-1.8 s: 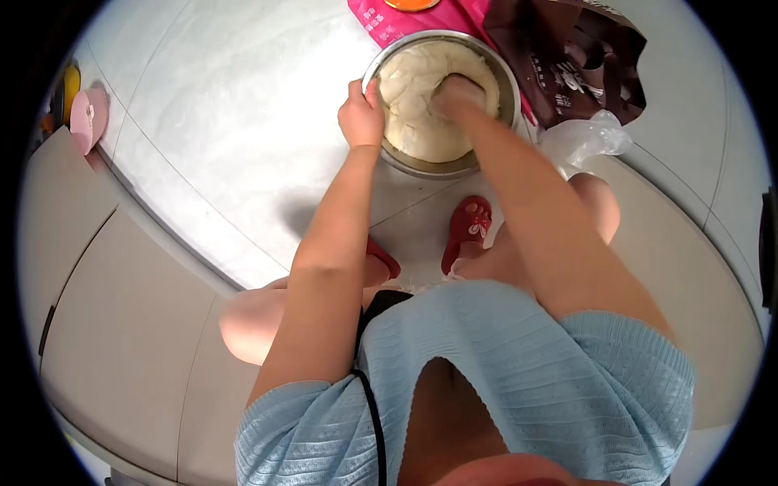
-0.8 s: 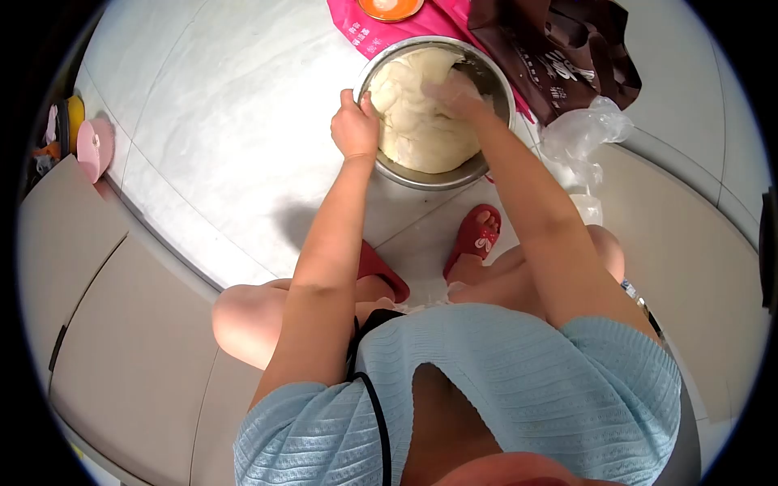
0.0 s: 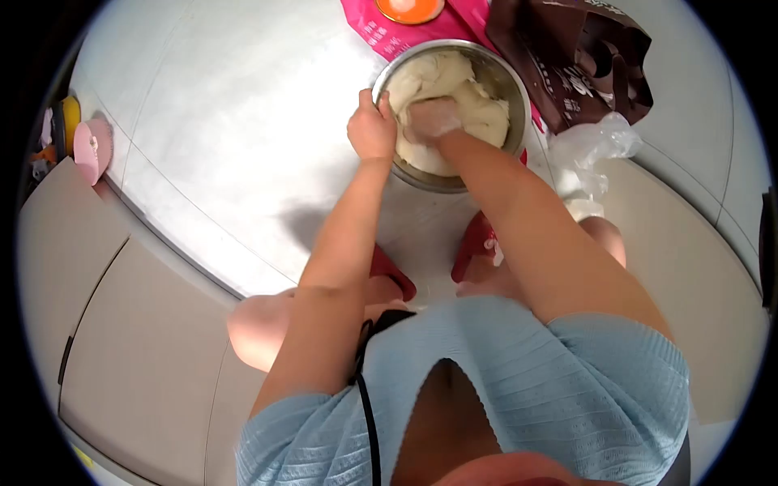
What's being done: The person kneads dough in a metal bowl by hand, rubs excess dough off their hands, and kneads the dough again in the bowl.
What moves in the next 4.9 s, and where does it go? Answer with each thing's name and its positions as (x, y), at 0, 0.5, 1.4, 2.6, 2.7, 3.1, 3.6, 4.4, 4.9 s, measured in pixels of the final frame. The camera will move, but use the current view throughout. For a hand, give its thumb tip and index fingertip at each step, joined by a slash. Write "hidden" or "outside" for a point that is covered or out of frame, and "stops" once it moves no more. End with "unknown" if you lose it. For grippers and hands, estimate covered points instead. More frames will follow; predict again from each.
left hand: (386, 94)/(374, 98) (390, 96)/(375, 99) (391, 89)/(379, 93) (390, 80)/(380, 89) (386, 79)/(377, 87) (388, 80)/(379, 89) (386, 80)/(378, 86) (375, 81)/(379, 87) (378, 80)/(379, 85)
right hand: (420, 122)/(420, 118) (459, 112)/(478, 78) (418, 148)/(420, 141) (396, 91)/(418, 76) (393, 97)/(412, 82) (448, 152)/(441, 142) (431, 122)/(429, 117) (388, 108)/(388, 80) (408, 109)/(405, 101)

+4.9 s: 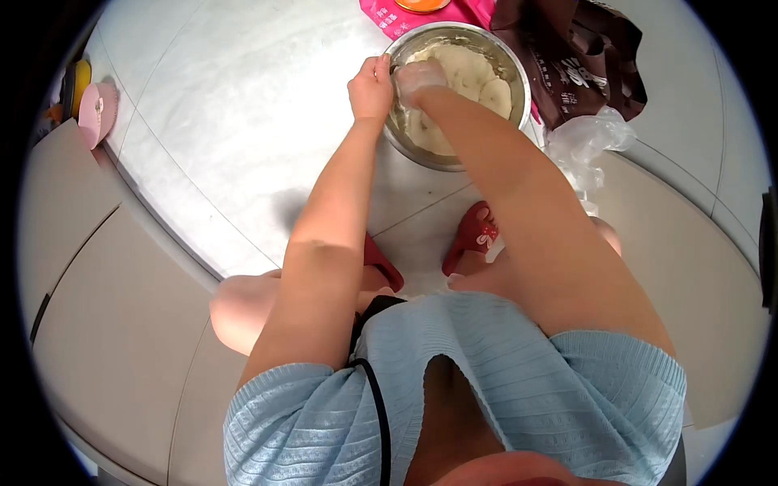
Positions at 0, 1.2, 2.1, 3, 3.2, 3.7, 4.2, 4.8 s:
right hand: (411, 91)/(409, 84) (442, 111)/(434, 93) (441, 120)/(437, 114) (444, 120)/(432, 110) (478, 135)/(465, 122) (432, 117)/(429, 113) (433, 69)/(458, 33) (418, 114)/(417, 109)

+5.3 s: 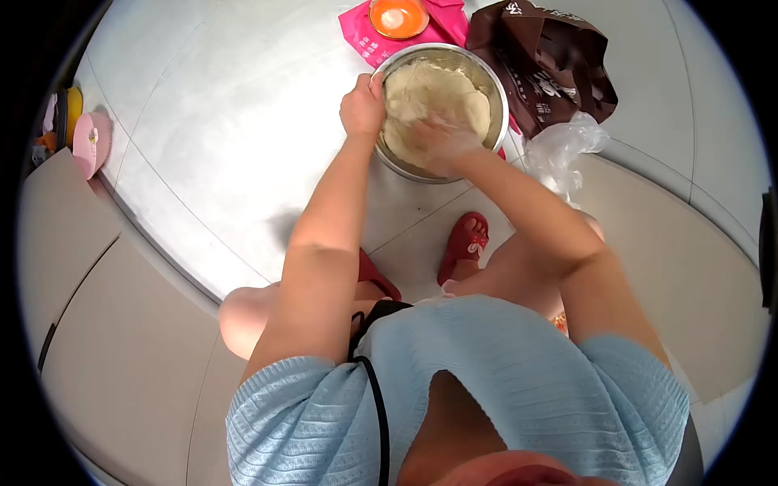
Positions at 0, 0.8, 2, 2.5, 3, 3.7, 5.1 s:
right hand: (437, 155)/(423, 128) (422, 149)/(418, 136) (471, 81)/(461, 89) (413, 135)/(419, 124) (409, 123)/(408, 118) (472, 117)/(468, 108) (399, 126)/(400, 122)

